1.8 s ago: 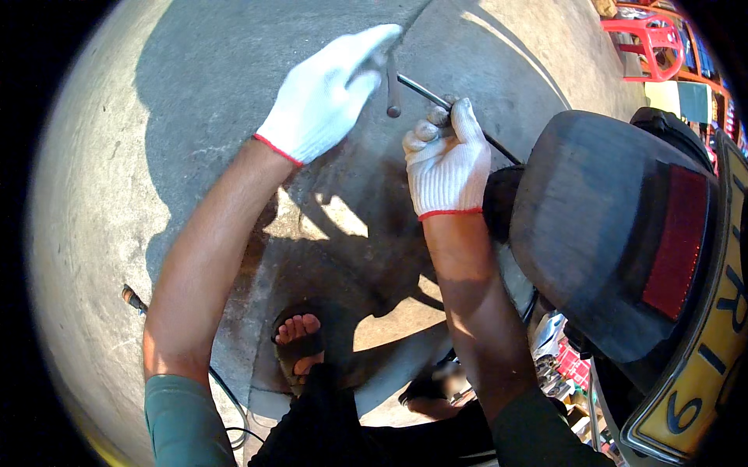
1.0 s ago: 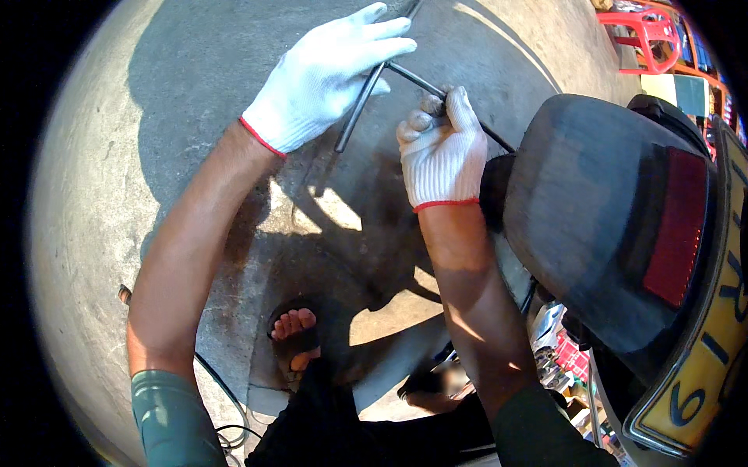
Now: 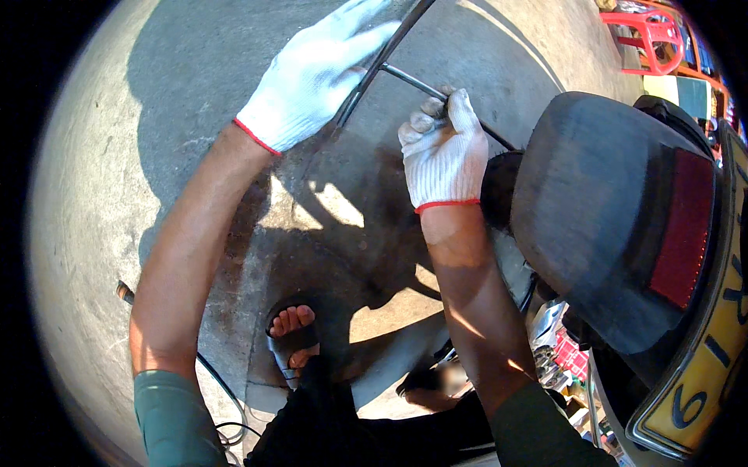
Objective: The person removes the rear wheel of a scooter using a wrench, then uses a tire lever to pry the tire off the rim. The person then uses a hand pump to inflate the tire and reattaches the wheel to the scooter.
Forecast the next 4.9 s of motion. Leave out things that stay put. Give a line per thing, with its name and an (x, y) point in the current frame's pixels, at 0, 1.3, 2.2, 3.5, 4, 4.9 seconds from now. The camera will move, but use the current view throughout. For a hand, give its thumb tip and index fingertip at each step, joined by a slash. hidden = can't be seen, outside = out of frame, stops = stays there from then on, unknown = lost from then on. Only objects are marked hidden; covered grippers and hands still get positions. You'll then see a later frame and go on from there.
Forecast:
metal T-handle socket wrench: (430, 91) (430, 92) (360, 291) (400, 300) stops
scooter wheel with black tire: (499, 190) (499, 190) (499, 190) (499, 190) (536, 197) (575, 238)
left hand: (360, 62)/(406, 14) (384, 68)/(381, 57) (332, 301)/(334, 289) (443, 194)/(421, 169) (420, 71)/(423, 71) (528, 82)/(521, 57)
right hand: (461, 95)/(448, 93) (462, 93)/(445, 92) (393, 259)/(387, 265) (484, 267)/(475, 266) (592, 226)/(568, 205) (614, 259)/(588, 232)

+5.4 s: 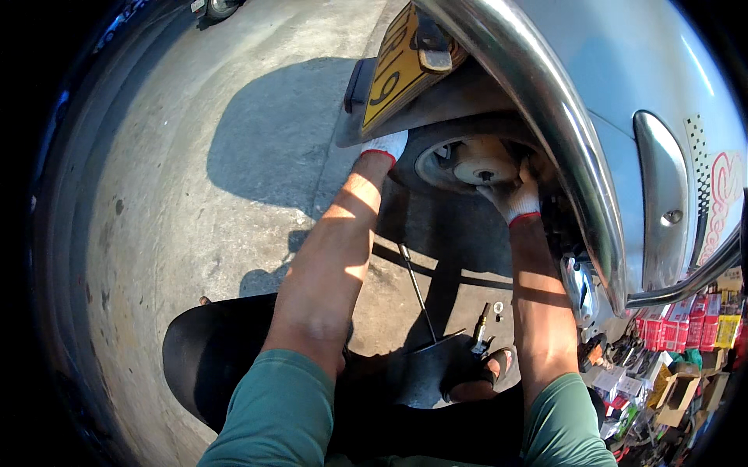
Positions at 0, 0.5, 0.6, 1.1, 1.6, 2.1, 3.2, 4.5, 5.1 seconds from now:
scooter wheel with black tire: (470, 160) (459, 162) (452, 157) (470, 164) (468, 164) (478, 173) (446, 224) (448, 234) (447, 258)
left hand: (389, 104)/(388, 95) (368, 137)/(369, 126) (354, 133)/(354, 121) (372, 109)/(369, 100) (397, 101)/(390, 91) (365, 141)/(379, 134) (356, 188)/(346, 175) (433, 153)/(404, 106) (406, 241)/(383, 174)
right hand: (522, 156)/(504, 158) (519, 153)/(509, 159) (511, 149)/(501, 153) (519, 155)/(508, 153) (522, 164)/(503, 159) (529, 167)/(526, 171) (493, 204)/(502, 206) (482, 220)/(478, 213) (476, 229)/(477, 216)

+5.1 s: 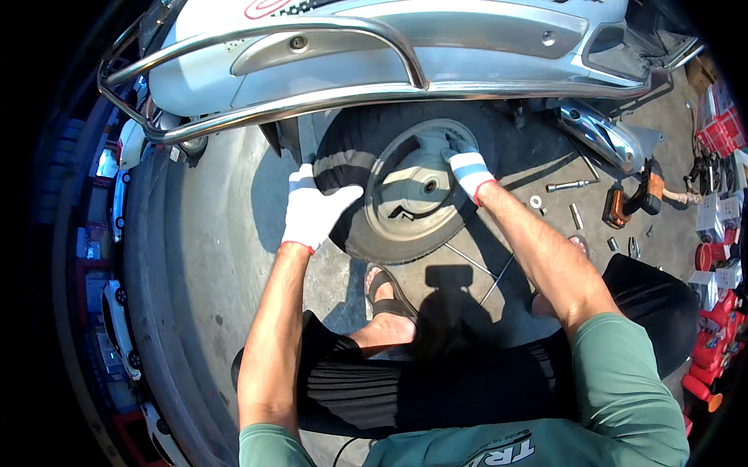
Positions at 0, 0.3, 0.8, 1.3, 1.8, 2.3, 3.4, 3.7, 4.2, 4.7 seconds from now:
scooter wheel with black tire: (407, 182) (414, 189) (395, 203) (324, 231) (284, 233) (265, 243) (258, 236) (255, 236) (275, 234) (271, 235)
left hand: (358, 189)/(323, 162) (364, 222)/(314, 185) (328, 214)/(298, 165) (253, 211)/(265, 203) (222, 226)/(225, 216) (227, 237)/(204, 233) (242, 242)/(210, 235) (243, 260)/(209, 241) (226, 242)/(202, 236) (224, 235)/(200, 230)
right hand: (445, 149)/(447, 139) (453, 165)/(457, 154) (415, 216)/(426, 203) (357, 277)/(337, 248) (315, 262)/(303, 195) (315, 296)/(304, 268) (407, 276)/(402, 271) (409, 279)/(406, 274) (561, 205)/(567, 204) (542, 217)/(548, 214)

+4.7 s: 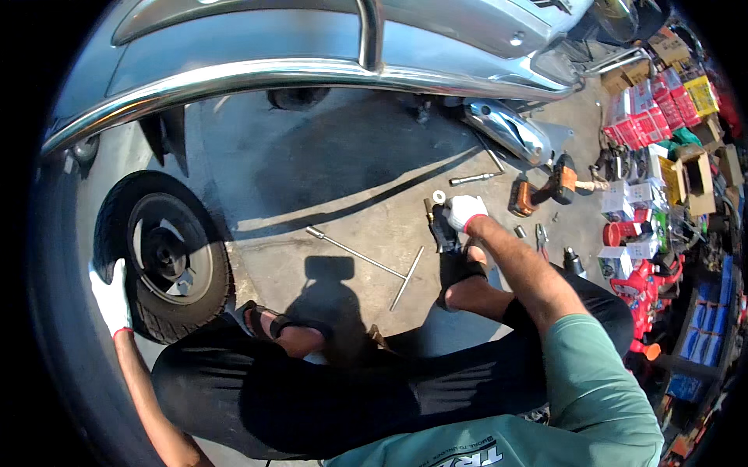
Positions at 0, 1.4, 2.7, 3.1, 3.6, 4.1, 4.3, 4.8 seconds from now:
scooter wheel with black tire: (162, 255) (158, 259) (129, 268) (128, 268) (128, 270) (125, 271) (123, 273) (134, 272)
left hand: (115, 261)/(92, 258) (125, 254)/(95, 253) (135, 279)/(100, 275) (136, 277)/(100, 275) (135, 281)/(99, 277) (133, 282)/(100, 278) (132, 280)/(99, 276) (167, 316)/(126, 323)
right hand: (447, 212)/(451, 209) (341, 229)/(345, 222) (195, 272)/(185, 265) (192, 253)/(187, 250) (201, 274)/(190, 274) (199, 246)/(185, 252) (201, 284)/(190, 278) (182, 279)/(174, 272)

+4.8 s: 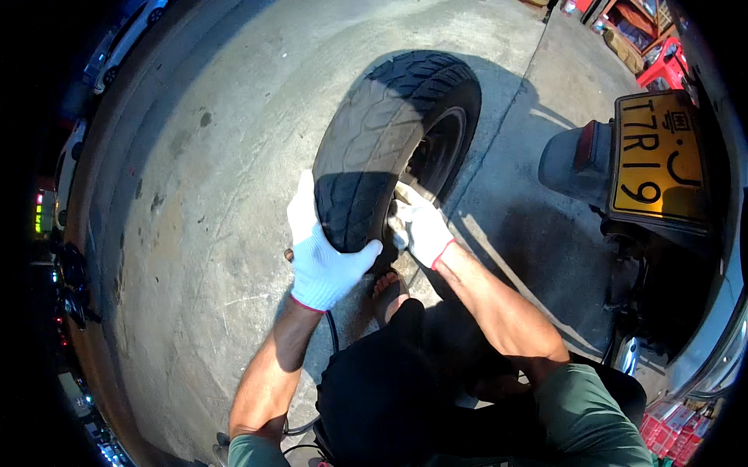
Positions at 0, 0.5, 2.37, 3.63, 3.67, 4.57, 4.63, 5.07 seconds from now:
scooter wheel with black tire: (395, 158) (403, 140) (392, 138) (392, 137) (394, 136) (395, 135) (382, 139) (388, 146)
left hand: (371, 238)/(309, 175) (382, 160)/(349, 85) (376, 181)/(341, 102) (387, 155)/(358, 79) (399, 154)/(368, 76) (379, 157)/(353, 85) (379, 158)/(352, 87) (372, 244)/(308, 184)
right hand: (395, 202)/(388, 180) (406, 202)/(399, 180) (388, 196)/(378, 181) (398, 211)/(387, 194) (413, 203)/(402, 187) (399, 204)/(392, 179) (384, 212)/(379, 187) (405, 200)/(398, 185)

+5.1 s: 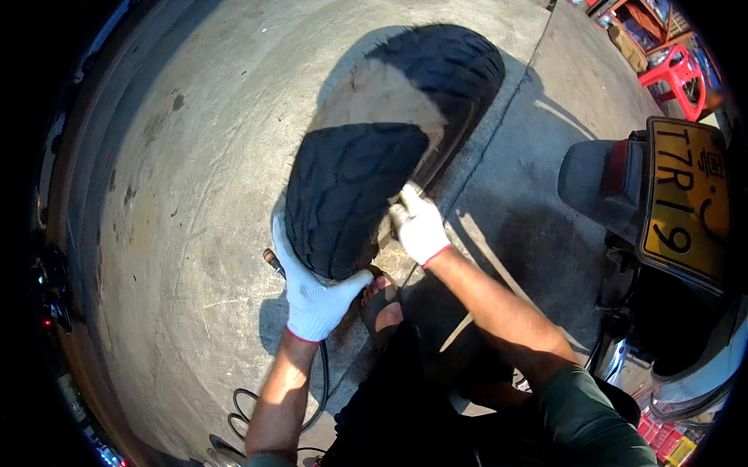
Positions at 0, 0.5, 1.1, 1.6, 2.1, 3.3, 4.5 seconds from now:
scooter wheel with black tire: (388, 149) (373, 144) (397, 157) (370, 142) (389, 127) (389, 196) (394, 172)
left hand: (368, 269)/(288, 199) (354, 169)/(315, 68) (399, 241)/(335, 135) (358, 171)/(309, 86) (396, 122)/(349, 41) (357, 150)/(315, 64) (399, 171)/(346, 72)
right hand: (398, 203)/(390, 186) (391, 203)/(373, 182) (416, 196)/(409, 185) (369, 222)/(352, 193) (399, 197)/(383, 175) (554, 307)/(554, 308) (399, 216)/(397, 207)

